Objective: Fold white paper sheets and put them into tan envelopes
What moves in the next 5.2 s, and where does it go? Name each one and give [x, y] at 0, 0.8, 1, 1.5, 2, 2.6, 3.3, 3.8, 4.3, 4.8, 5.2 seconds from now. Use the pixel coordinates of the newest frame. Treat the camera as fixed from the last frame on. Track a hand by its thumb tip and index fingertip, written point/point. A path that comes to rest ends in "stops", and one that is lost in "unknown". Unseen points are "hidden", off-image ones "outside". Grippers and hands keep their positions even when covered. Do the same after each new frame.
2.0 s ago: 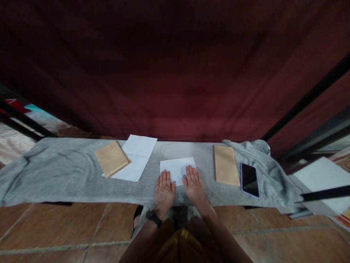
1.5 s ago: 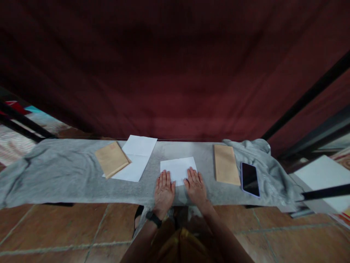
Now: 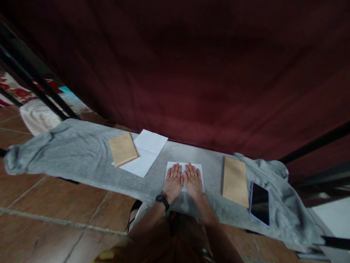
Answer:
left hand: [182, 177]/[181, 167] [186, 174]/[185, 165] [185, 174]/[184, 165] [183, 174]/[184, 165] [176, 172]/[174, 163] [166, 175]/[163, 166] [184, 189]/[183, 178] [175, 190]/[173, 178] [175, 189]/[173, 178] [187, 179]/[184, 170] [180, 174]/[177, 165]
right hand: [186, 175]/[186, 166] [193, 174]/[197, 165] [193, 174]/[196, 165] [186, 172]/[187, 165] [191, 173]/[195, 165] [200, 182]/[204, 173] [187, 189]/[189, 177] [195, 192]/[198, 180] [200, 192]/[204, 181] [187, 182]/[185, 172] [190, 174]/[191, 166]

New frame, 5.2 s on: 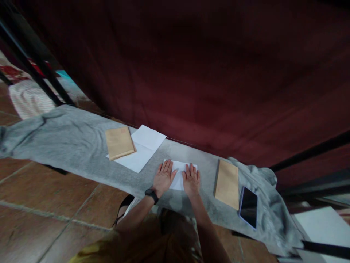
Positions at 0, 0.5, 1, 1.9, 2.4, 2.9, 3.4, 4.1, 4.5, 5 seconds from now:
left hand: [175, 172]/[173, 163] [163, 177]/[162, 169] [168, 178]/[166, 173] [165, 178]/[166, 164] [169, 176]/[171, 166] [171, 180]/[171, 168] [169, 179]/[168, 167] [177, 174]/[179, 166] stops
right hand: [185, 173]/[187, 166] [189, 180]/[192, 172] [182, 191]/[184, 178] [198, 189]/[198, 184] [185, 183]/[185, 173] [181, 179]/[183, 170] [178, 174]/[180, 166] [181, 174]/[179, 166] [181, 172]/[179, 164] [187, 164]/[185, 163]

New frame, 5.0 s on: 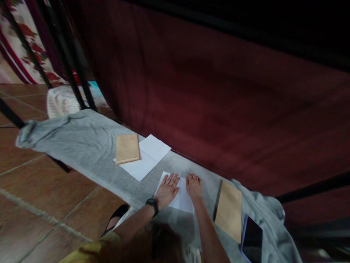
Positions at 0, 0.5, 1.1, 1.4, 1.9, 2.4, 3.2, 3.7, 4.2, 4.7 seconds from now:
left hand: [178, 188]/[180, 179] [179, 193]/[181, 185] [170, 193]/[169, 181] stops
right hand: [189, 179]/[187, 178] [184, 187]/[181, 182] [184, 193]/[190, 185] [188, 197]/[195, 188] [188, 208]/[192, 196] [190, 209]/[191, 197] [189, 214]/[186, 203] [187, 212]/[189, 198] [188, 211]/[190, 198] [189, 210]/[190, 197]

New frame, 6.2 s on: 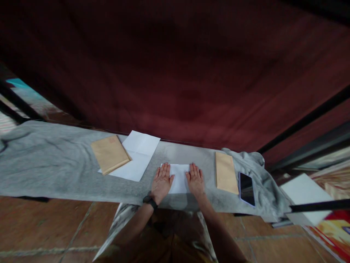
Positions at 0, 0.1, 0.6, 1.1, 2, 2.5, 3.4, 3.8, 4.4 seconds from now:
left hand: [172, 176]/[169, 166] [172, 176]/[169, 166] [172, 178]/[172, 170] [173, 192]/[176, 182] [177, 190]/[181, 179] [180, 176]/[181, 167] [177, 182]/[181, 172] [176, 185]/[176, 174] [180, 197]/[181, 188]
right hand: [188, 174]/[191, 165] [189, 175]/[193, 166] [194, 182]/[195, 174] [197, 185]/[196, 182] [181, 176]/[183, 167] [185, 176]/[188, 167] [183, 182]/[187, 172] [191, 187]/[195, 176] [177, 178]/[175, 170]

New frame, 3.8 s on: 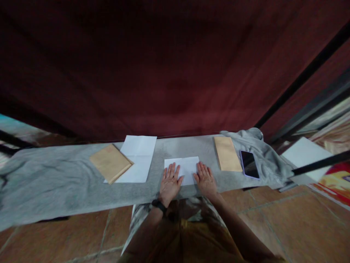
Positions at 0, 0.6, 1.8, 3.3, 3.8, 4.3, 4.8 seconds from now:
folded white paper sheet: [183, 171] [183, 172] [183, 172] [174, 173] [177, 174] [182, 173] [181, 173]
left hand: [182, 177]/[179, 167] [187, 187]/[186, 179] [180, 187]/[177, 175] [177, 190]/[177, 178] [173, 189]/[173, 177] [186, 183]/[184, 172] [180, 180]/[179, 169]
right hand: [195, 176]/[197, 165] [181, 171]/[177, 164] [201, 172]/[201, 169] [176, 161]/[174, 158] [188, 162]/[187, 165] [197, 171]/[195, 171] [186, 174]/[185, 164]

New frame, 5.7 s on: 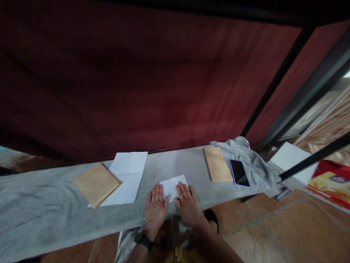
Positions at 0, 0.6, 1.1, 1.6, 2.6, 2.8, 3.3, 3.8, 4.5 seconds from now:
folded white paper sheet: [174, 188] [174, 190] [173, 189] [174, 190] [151, 191] [161, 189] [170, 191] stops
left hand: [167, 198]/[162, 186] [176, 198]/[176, 186] [176, 198]/[169, 186] [178, 200]/[169, 186] [155, 192]/[159, 191] [159, 193]/[162, 191] [155, 202]/[158, 190] [171, 195]/[170, 184] [165, 191]/[161, 183]
right hand: [177, 200]/[176, 187] [179, 193]/[177, 183] [183, 188]/[183, 178] [183, 185]/[183, 187] [173, 186]/[173, 189] [173, 190]/[174, 188] [182, 190]/[183, 183] [174, 190]/[171, 183] [180, 191]/[179, 182]

